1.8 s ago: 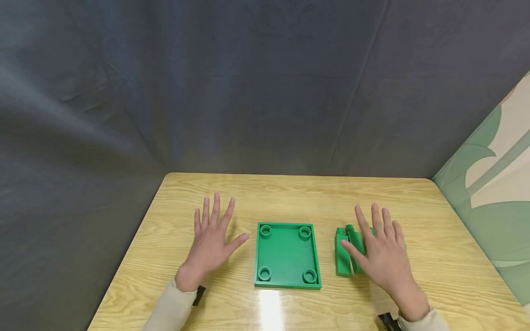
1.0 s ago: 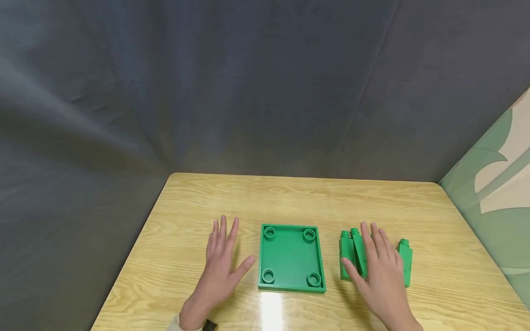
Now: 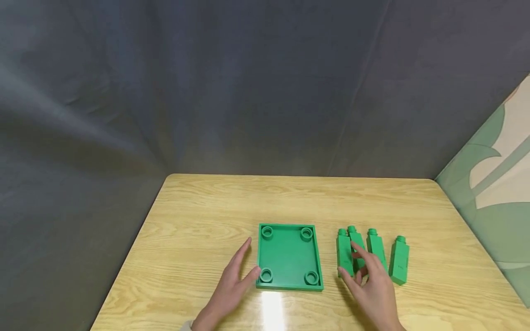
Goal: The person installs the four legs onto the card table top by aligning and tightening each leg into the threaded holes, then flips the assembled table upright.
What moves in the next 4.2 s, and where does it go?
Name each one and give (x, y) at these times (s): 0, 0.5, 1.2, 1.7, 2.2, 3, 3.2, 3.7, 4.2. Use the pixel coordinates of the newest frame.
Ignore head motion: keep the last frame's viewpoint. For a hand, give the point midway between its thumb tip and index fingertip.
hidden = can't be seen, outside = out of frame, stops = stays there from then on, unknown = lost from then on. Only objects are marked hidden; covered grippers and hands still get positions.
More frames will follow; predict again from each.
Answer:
left hand: (259, 251) (271, 262) unknown
right hand: (351, 257) (348, 261) (344, 266) (342, 268) (344, 269) (361, 258) (365, 257) (369, 256) (362, 241)

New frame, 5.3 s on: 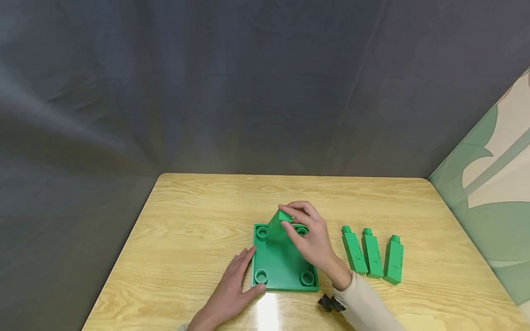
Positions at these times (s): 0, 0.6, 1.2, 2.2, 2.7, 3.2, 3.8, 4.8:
green plastic table leg: (277, 226) (267, 222) (264, 225) stops
right hand: (287, 215) (274, 211) (266, 213) stops

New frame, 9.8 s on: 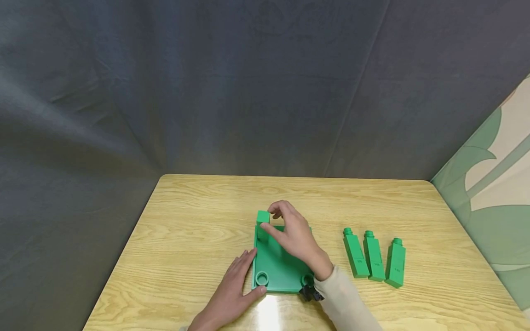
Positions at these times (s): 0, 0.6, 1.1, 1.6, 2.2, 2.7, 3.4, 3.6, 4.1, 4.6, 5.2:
right hand: (271, 219) (267, 214) (266, 215) (270, 211) (315, 226) (354, 247) (362, 255) (361, 257) (352, 259) (352, 262) (358, 259)

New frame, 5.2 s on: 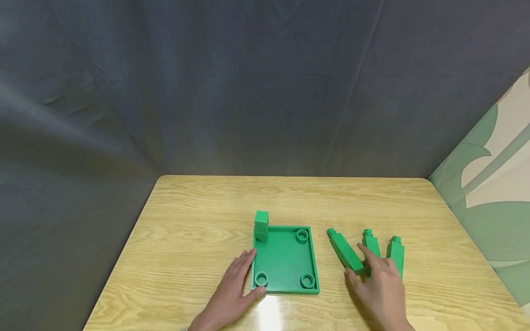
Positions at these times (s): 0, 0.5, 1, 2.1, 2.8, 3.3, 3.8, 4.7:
green plastic table leg: (345, 251) (350, 250) (354, 256) (324, 230) (309, 223) (305, 225) stops
right hand: (358, 258) (373, 251) (372, 253) (336, 222) (318, 212) (311, 214) (314, 214) (317, 210)

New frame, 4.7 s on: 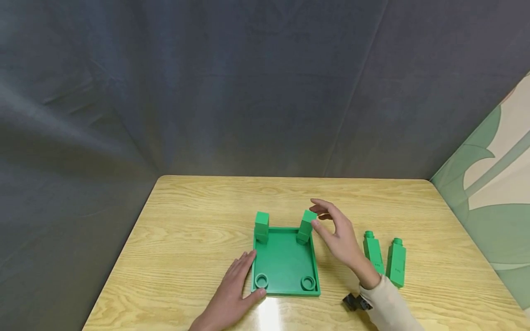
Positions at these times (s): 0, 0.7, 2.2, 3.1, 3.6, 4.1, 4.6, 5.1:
right hand: (318, 211) (315, 218) (315, 213) (314, 221) (315, 217) (316, 220) (317, 219) (342, 239)

